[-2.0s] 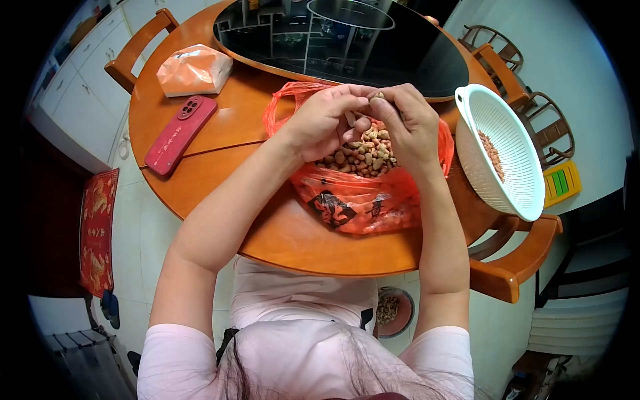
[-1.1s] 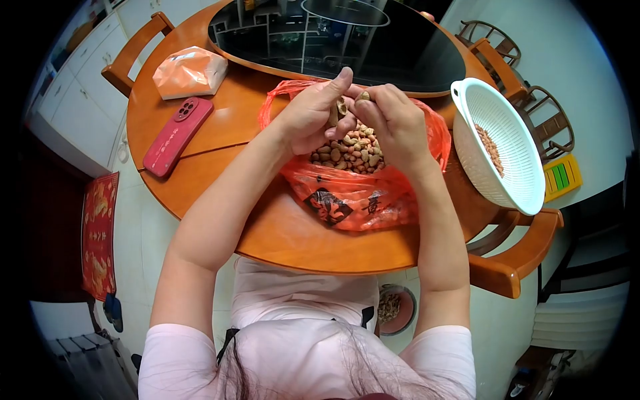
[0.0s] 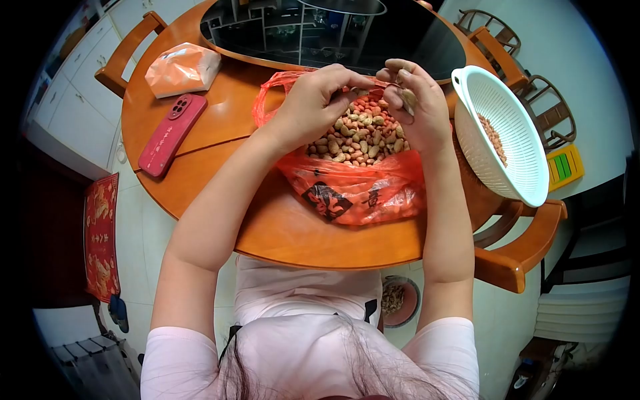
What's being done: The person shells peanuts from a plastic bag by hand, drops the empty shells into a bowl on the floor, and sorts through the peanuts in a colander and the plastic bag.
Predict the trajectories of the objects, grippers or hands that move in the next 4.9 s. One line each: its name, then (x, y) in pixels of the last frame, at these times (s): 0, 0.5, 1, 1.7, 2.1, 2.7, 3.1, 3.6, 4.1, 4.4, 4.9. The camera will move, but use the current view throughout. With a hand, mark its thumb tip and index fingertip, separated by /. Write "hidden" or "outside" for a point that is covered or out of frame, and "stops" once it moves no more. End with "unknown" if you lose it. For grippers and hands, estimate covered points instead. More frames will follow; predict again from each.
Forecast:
peanut in shell: (360, 91) (366, 79) (365, 86) hidden hidden hidden hidden hidden hidden hidden hidden
peanut in shell: hidden hidden hidden hidden (352, 109) (360, 79) (360, 84) (362, 83) (354, 82) (361, 86) (367, 83)
left hand: (354, 95)/(365, 84) (361, 86)/(365, 69) (361, 91)/(366, 76) (332, 61)/(336, 78) (336, 74)/(341, 77) (350, 78)/(356, 83) (352, 74)/(358, 86) (352, 75)/(354, 88) (352, 72)/(358, 83) (352, 71)/(362, 77) (351, 79)/(366, 74)
right hand: (406, 67)/(389, 65) (377, 85)/(372, 80) (373, 91)/(367, 84) (352, 112)/(355, 102) (350, 111)/(349, 100) (358, 86)/(355, 75) (358, 90)/(355, 81) (352, 93)/(355, 84) (357, 89)/(356, 82) (373, 81)/(358, 77) (373, 87)/(359, 72)

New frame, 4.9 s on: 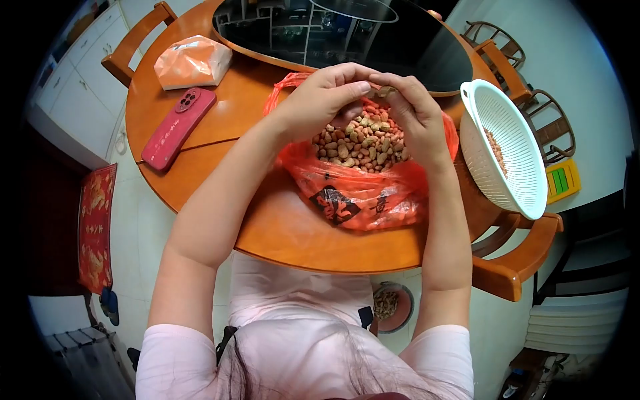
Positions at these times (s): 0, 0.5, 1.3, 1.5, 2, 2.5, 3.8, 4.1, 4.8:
peanut in shell: hidden hidden hidden hidden (357, 120) (367, 90) (380, 90) (380, 98) (360, 89)
left hand: (368, 87)/(382, 82) (351, 64)/(359, 90) (346, 80)/(351, 81) (348, 80)/(353, 82) (354, 78)/(354, 85) (360, 82)/(357, 85) (375, 79)/(376, 97) (374, 81)/(381, 91) (352, 77)/(368, 78)
right hand: (388, 95)/(376, 80) (437, 77)/(416, 72) (359, 121)/(360, 114) (361, 120)/(360, 113) (359, 120)/(360, 112) (374, 94)/(376, 87) (381, 95)/(376, 97) (388, 92)/(379, 93) (437, 81)/(412, 71)

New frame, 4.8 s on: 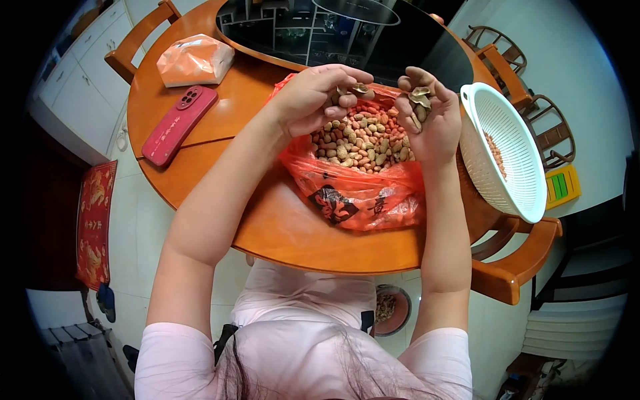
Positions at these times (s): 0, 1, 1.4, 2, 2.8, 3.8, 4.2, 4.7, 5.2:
handful of empty peanut shells: (420, 103) (400, 107) (392, 109) hidden hidden (417, 104) (414, 108) (401, 112) (403, 103)
left hand: (352, 77)/(368, 79) (359, 82)/(363, 86) (366, 86)/(371, 88) (370, 86)/(373, 88) (370, 86)/(373, 87) (369, 85)/(368, 84) (358, 118)/(358, 112) (360, 86)/(361, 90) (365, 86)/(371, 98)
right hand: (436, 82)/(412, 72) (379, 93)/(374, 88) (388, 89)/(376, 80) (384, 93)/(383, 81) (380, 93)/(376, 79) (421, 80)/(412, 76) (420, 78)/(405, 83) (399, 84)/(388, 86) (377, 95)/(374, 85)

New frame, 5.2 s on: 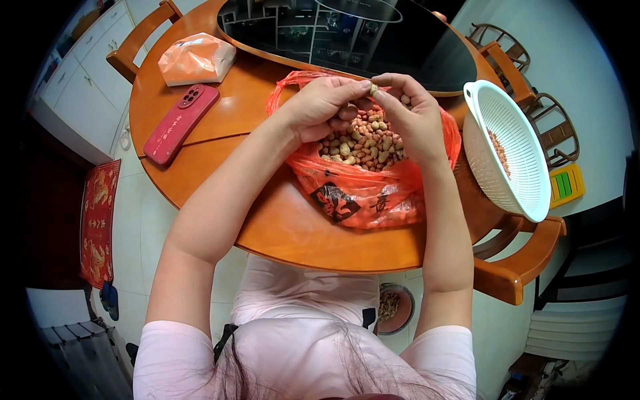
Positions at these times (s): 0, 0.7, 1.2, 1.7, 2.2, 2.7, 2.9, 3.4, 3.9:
handful of empty peanut shells: (405, 100) hidden hidden hidden (408, 110) (410, 108) (407, 107) (475, 291) (410, 313)
handful of empty peanut shells: hidden hidden (349, 109) (348, 107) (347, 106) (346, 105) (347, 105) (399, 242) (417, 310)
left hand: (366, 83)/(373, 95) (371, 81)/(374, 99) (372, 74)/(376, 103) (369, 79)/(375, 99) (378, 111)/(372, 100) (359, 75)/(379, 88) (352, 60)/(381, 83) (529, 188)/(521, 201) (428, 286)/(432, 300)
right hand: (378, 91)/(375, 82) (380, 91)/(375, 85) (379, 92)/(380, 95) (380, 89)/(373, 91) (407, 77)/(393, 78) (421, 76)/(398, 76) (414, 76)/(395, 79) (486, 253)/(462, 260) (424, 307)/(419, 298)

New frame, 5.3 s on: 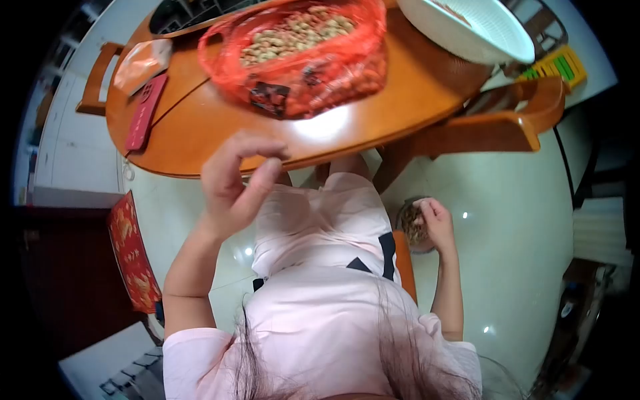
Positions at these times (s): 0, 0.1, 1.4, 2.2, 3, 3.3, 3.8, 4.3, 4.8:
red plastic bag of peanuts: (298, 58) (298, 58) (281, 58) (283, 49) (291, 58) stops
left hand: (266, 166)/(274, 145) (261, 132)/(254, 94) (271, 143)/(265, 132) (252, 72)/(239, 38) (267, 49)/(269, 27) (259, 13)/(264, 14) (252, 19)/(259, 14) (255, 14)/(262, 15) (253, 13)/(255, 15)
right hand: (423, 203)/(417, 201) (412, 190)/(407, 190) (353, 101)/(369, 81) (294, 44)/(298, 15) (315, 37)/(299, 22) (294, 26)/(293, 19) (280, 28)/(277, 18) (268, 22)/(266, 10) (267, 20)/(261, 10)

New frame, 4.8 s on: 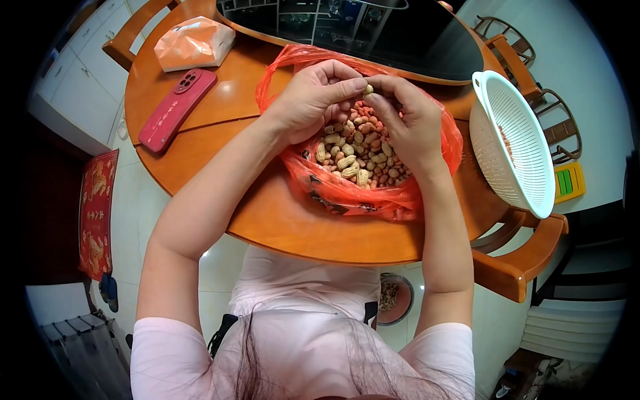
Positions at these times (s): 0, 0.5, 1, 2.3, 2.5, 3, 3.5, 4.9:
peanut in shell: (367, 89) (370, 94) (368, 91) (379, 92) (381, 89) hidden hidden hidden
left hand: (361, 82)/(358, 81) (353, 62)/(370, 84) (359, 80)/(361, 87) (352, 97)/(357, 86) (348, 105)/(346, 94) (368, 84)/(369, 80) stops
right hand: (370, 98)/(370, 82) (365, 98)/(377, 98) (367, 97)/(370, 93) (379, 99)/(378, 89) (383, 96)/(381, 88) (401, 87)/(391, 76) (384, 87)/(378, 77) (375, 94)/(376, 82)

